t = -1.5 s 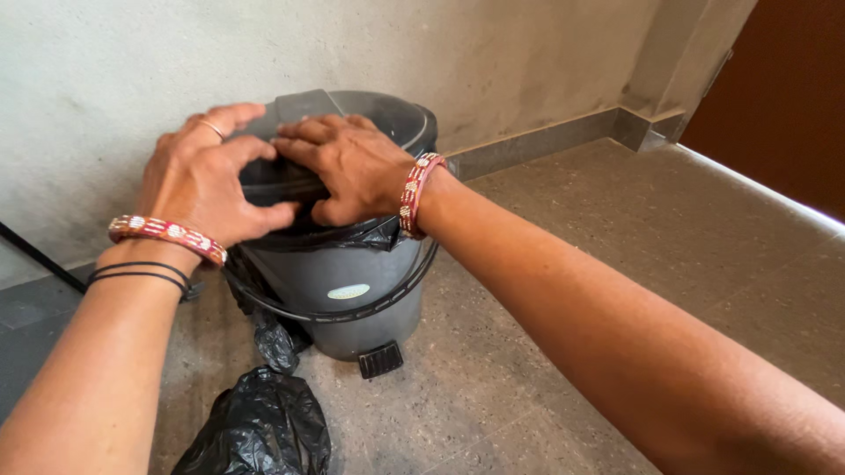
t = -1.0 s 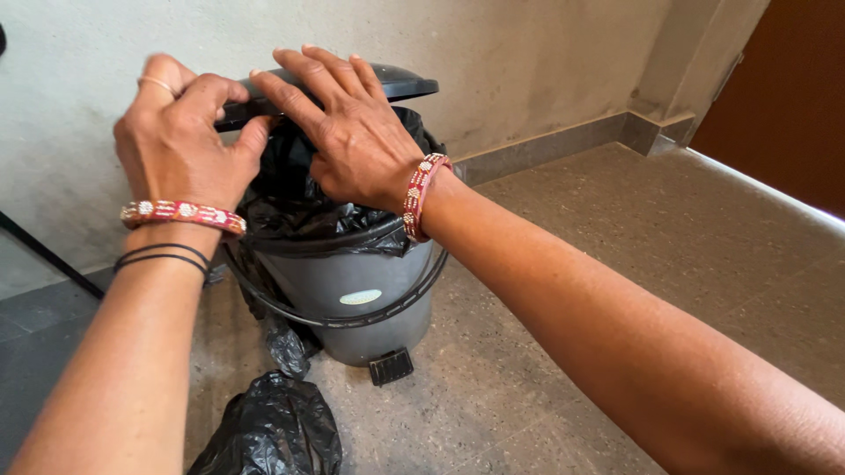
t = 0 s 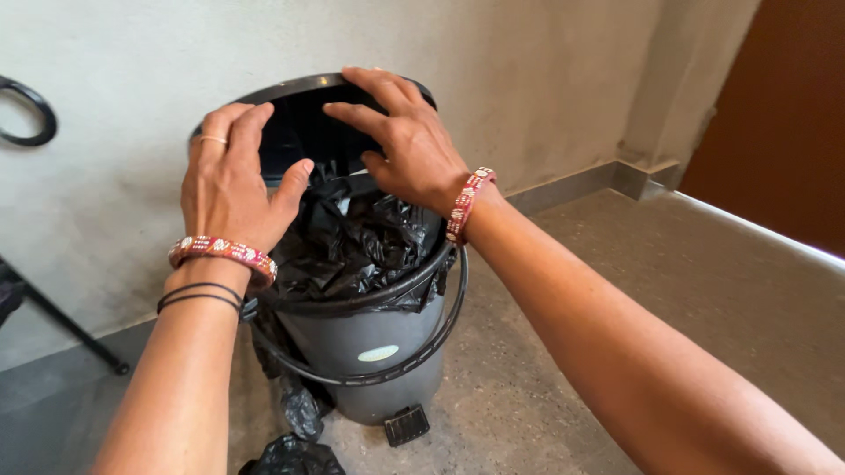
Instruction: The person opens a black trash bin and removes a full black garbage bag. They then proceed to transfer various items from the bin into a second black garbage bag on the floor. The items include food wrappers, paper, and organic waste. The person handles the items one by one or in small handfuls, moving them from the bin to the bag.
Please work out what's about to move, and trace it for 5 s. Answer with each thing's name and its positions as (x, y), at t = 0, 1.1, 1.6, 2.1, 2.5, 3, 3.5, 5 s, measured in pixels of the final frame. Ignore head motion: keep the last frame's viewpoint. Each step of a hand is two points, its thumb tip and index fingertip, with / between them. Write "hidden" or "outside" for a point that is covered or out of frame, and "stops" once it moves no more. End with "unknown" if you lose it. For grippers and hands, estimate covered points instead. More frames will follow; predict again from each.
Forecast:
round black bin lid: (312, 121) (295, 67) (280, 61) (270, 69) (281, 65) (289, 76) (293, 82) (280, 62)
left hand: (303, 167)/(269, 109) (327, 204)/(292, 141) (262, 135)/(222, 51) (283, 122)/(250, 72) (292, 120)/(260, 73) (277, 122)/(202, 41) (273, 107)/(211, 34) (322, 81)/(254, 44)
right hand: (376, 157)/(331, 106) (359, 88)/(338, 34) (347, 87)/(338, 27) (352, 158)/(330, 103) (337, 138)/(303, 82) (344, 126)/(304, 55) (360, 120)/(306, 40) (362, 114)/(322, 40)

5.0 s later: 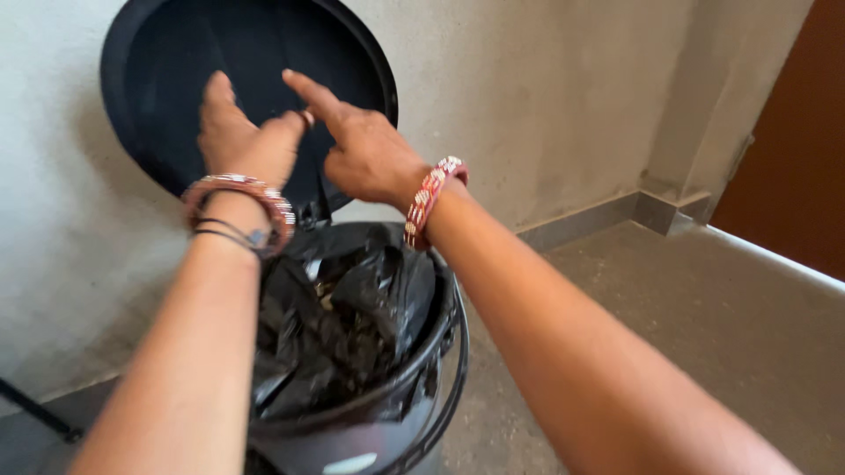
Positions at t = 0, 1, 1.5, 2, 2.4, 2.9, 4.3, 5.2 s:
round black bin lid: (248, 95) (238, 111) (248, 106) stops
full black garbage bag: (337, 330) (337, 330) (337, 330) (337, 330) (337, 330) (337, 330) (316, 347) (298, 344)
left hand: (299, 116)/(216, 75) (331, 184)/(291, 135) (302, 194)/(272, 133) (297, 223)/(285, 175) (296, 262)/(316, 224) (308, 280)/(319, 237) (317, 291)/(319, 280) (239, 220)/(249, 216)
right hand: (345, 156)/(291, 68) (387, 222)/(321, 160) (402, 257)/(330, 201) (375, 229)/(336, 189) (349, 232)/(337, 213) (344, 266)/(332, 245) (340, 311)/(314, 272) (334, 269)/(313, 255)

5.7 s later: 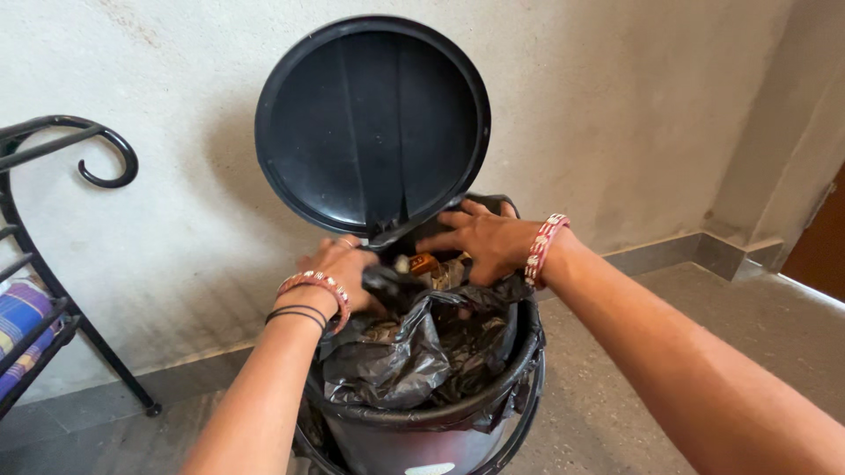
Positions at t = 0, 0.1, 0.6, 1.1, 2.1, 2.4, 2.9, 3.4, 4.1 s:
full black garbage bag: (416, 323) (413, 325) (427, 328) (418, 321) (441, 335) (432, 345) (427, 331) (443, 333) (443, 333)
left hand: (376, 310)/(376, 259) (349, 269)/(345, 236) (350, 256)/(314, 192) (376, 250)/(368, 227) (354, 348)/(359, 252) (367, 291)/(343, 265) (357, 332)/(318, 275) (279, 261)/(299, 283) (331, 410)/(329, 418)
right hand: (481, 293)/(418, 254) (484, 322)/(425, 281) (493, 365)/(405, 295) (480, 310)/(396, 292) (539, 306)/(504, 273) (549, 372)/(497, 251) (549, 316)/(529, 292) (439, 266)/(424, 233) (364, 318)/(341, 270)

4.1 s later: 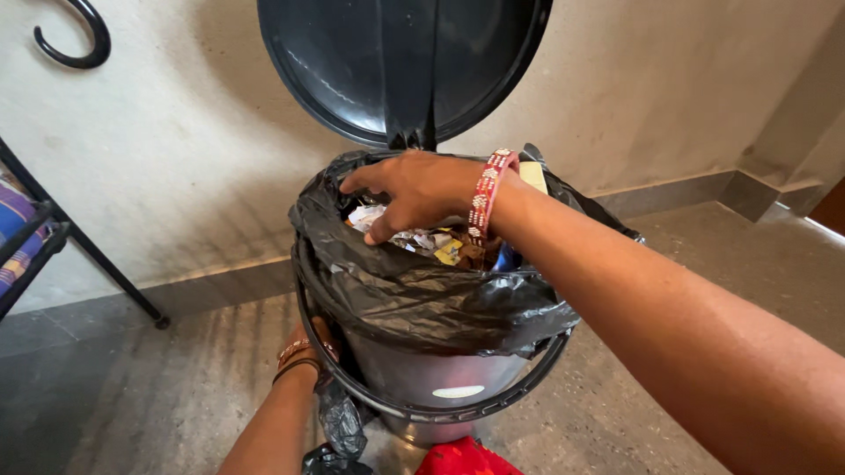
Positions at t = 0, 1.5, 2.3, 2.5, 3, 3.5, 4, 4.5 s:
spare black plastic bag: (337, 442) (380, 96) (801, 123) (728, 175) (689, 302) (671, 317) (686, 322) (719, 332)
left hand: (330, 338)/(327, 345) outside outside (565, 78)/(560, 52) (628, 216)/(612, 178) (656, 247)/(616, 197) (599, 272)/(566, 294) (607, 306)/(592, 251)
right hand: (373, 242)/(345, 185) outside outside outside outside outside outside outside

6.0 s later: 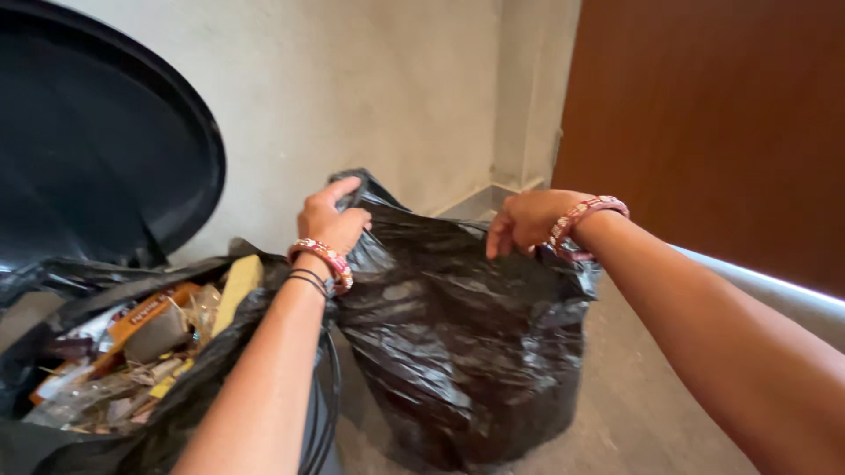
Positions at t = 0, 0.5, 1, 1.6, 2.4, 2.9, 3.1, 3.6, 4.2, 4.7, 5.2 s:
spare black plastic bag: (462, 336) (443, 342) (441, 334) (440, 343) (414, 302) (398, 303) (407, 312) (440, 370) (452, 382) (489, 270) (475, 317)
left hand: (364, 215)/(353, 181) (370, 237)/(361, 190) (321, 265)/(340, 205) (341, 271)/(326, 192) (350, 208)/(363, 139) (319, 232)/(314, 161) (322, 252)/(325, 189) (406, 287)/(379, 241) (378, 295)/(394, 289) (390, 387)/(396, 276) (380, 354)/(360, 322)
right hand: (523, 244)/(491, 254) (524, 236)/(489, 241) (503, 216)/(479, 221) (529, 247)/(511, 264) (460, 253)/(451, 230) (467, 298)/(444, 290) (471, 285)/(447, 285) (452, 357)/(407, 348) (463, 321)/(470, 299) (442, 235)/(442, 220) (463, 386)/(454, 368)

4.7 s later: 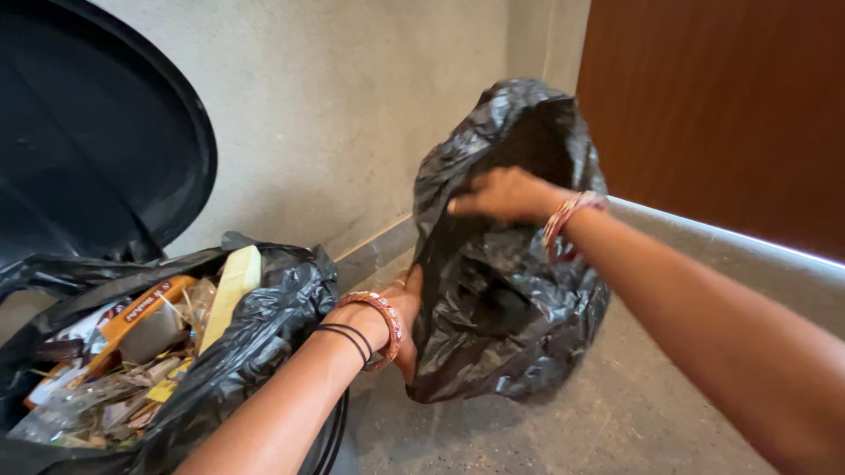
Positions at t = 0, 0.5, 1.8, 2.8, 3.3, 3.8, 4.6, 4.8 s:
spare black plastic bag: (508, 257) (491, 305) (423, 319) (405, 331) (400, 329) (416, 329) (408, 334) (403, 336)
crumpled white paper and wrappers: (86, 327) (86, 327) (86, 327) (172, 315) (211, 176) hidden hidden hidden
left hand: (407, 379)/(411, 264) (393, 343)/(371, 310) (346, 172)/(339, 171) (182, 343)/(172, 295) (203, 170)/(189, 142) (324, 238)/(349, 198) (220, 312)/(215, 259) (224, 305)/(237, 272)
right hand: (458, 221)/(456, 205) (482, 378)/(470, 358) (469, 251)/(462, 256) (435, 296)/(431, 295) (453, 298)/(450, 291) (470, 313)/(472, 301) (455, 321)/(458, 305) (451, 321)/(455, 305)

